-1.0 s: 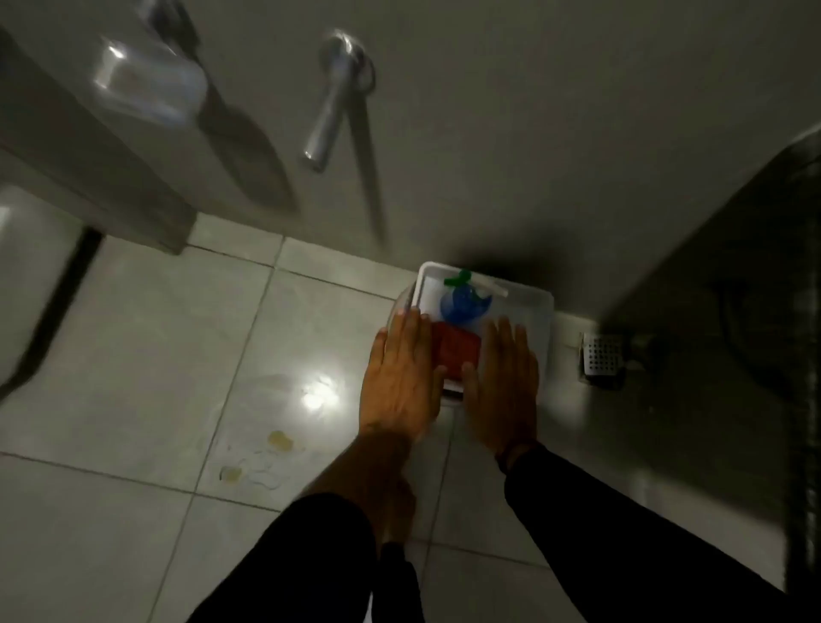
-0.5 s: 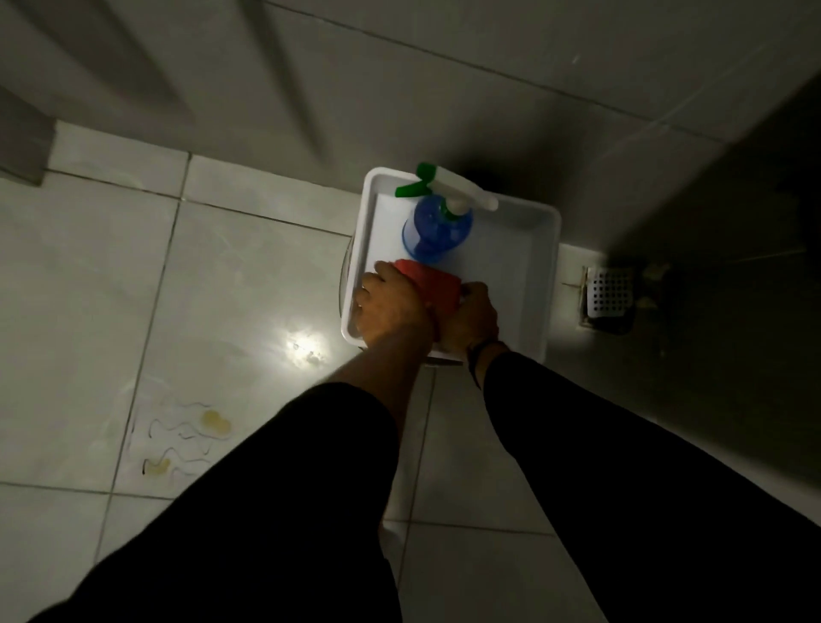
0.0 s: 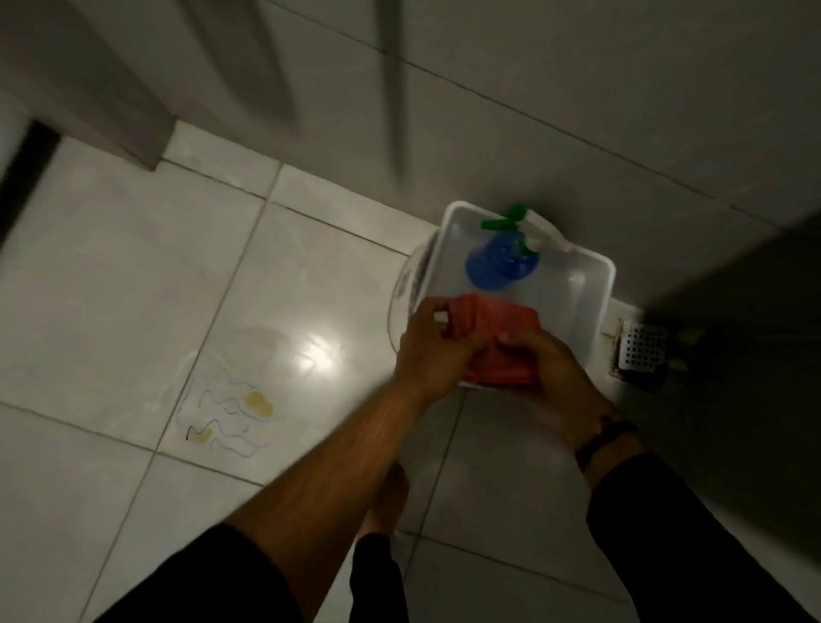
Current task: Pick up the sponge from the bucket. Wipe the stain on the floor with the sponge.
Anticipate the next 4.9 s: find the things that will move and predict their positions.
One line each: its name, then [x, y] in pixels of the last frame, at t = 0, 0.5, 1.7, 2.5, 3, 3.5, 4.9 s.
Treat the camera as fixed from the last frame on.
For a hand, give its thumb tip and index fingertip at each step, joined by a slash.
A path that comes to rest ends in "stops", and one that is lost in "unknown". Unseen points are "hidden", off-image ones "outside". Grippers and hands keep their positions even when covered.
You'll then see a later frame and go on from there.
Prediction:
red folded sponge cloth: [494, 339] [261, 466] [196, 411] [261, 487] [281, 409] [249, 404] [248, 421]
left hand: [488, 336]/[461, 305] [216, 466]/[207, 444] [183, 495]/[146, 484] stops
right hand: [496, 338]/[485, 327] [258, 437]/[246, 428] [186, 422]/[183, 381] [268, 490]/[255, 457] [281, 418]/[289, 381] [242, 403]/[243, 367] [252, 425]/[251, 390]

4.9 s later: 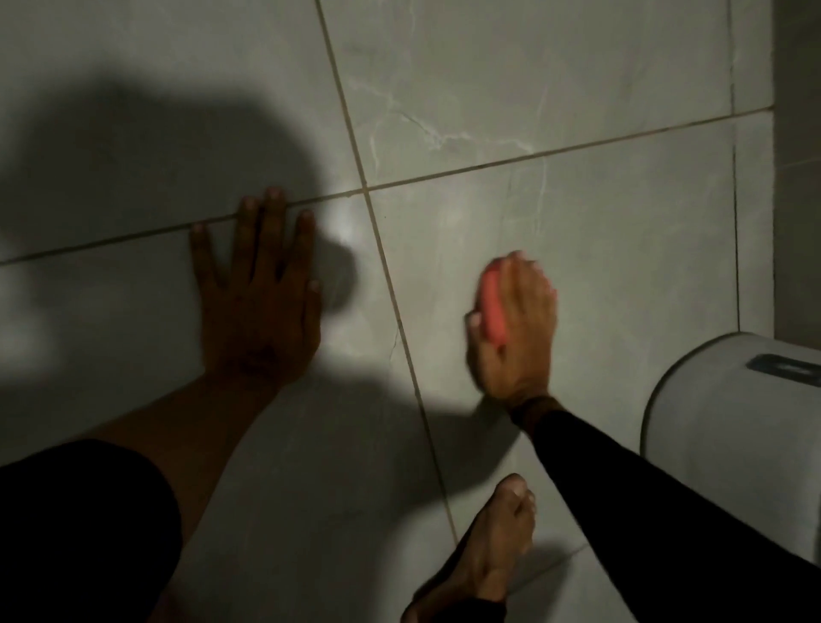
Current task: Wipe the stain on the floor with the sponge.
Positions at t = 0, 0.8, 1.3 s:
red folded sponge cloth: [508, 301] [440, 174] [386, 380]
right hand: [491, 307]/[527, 267] [432, 194]/[459, 140] [357, 394]/[360, 343]

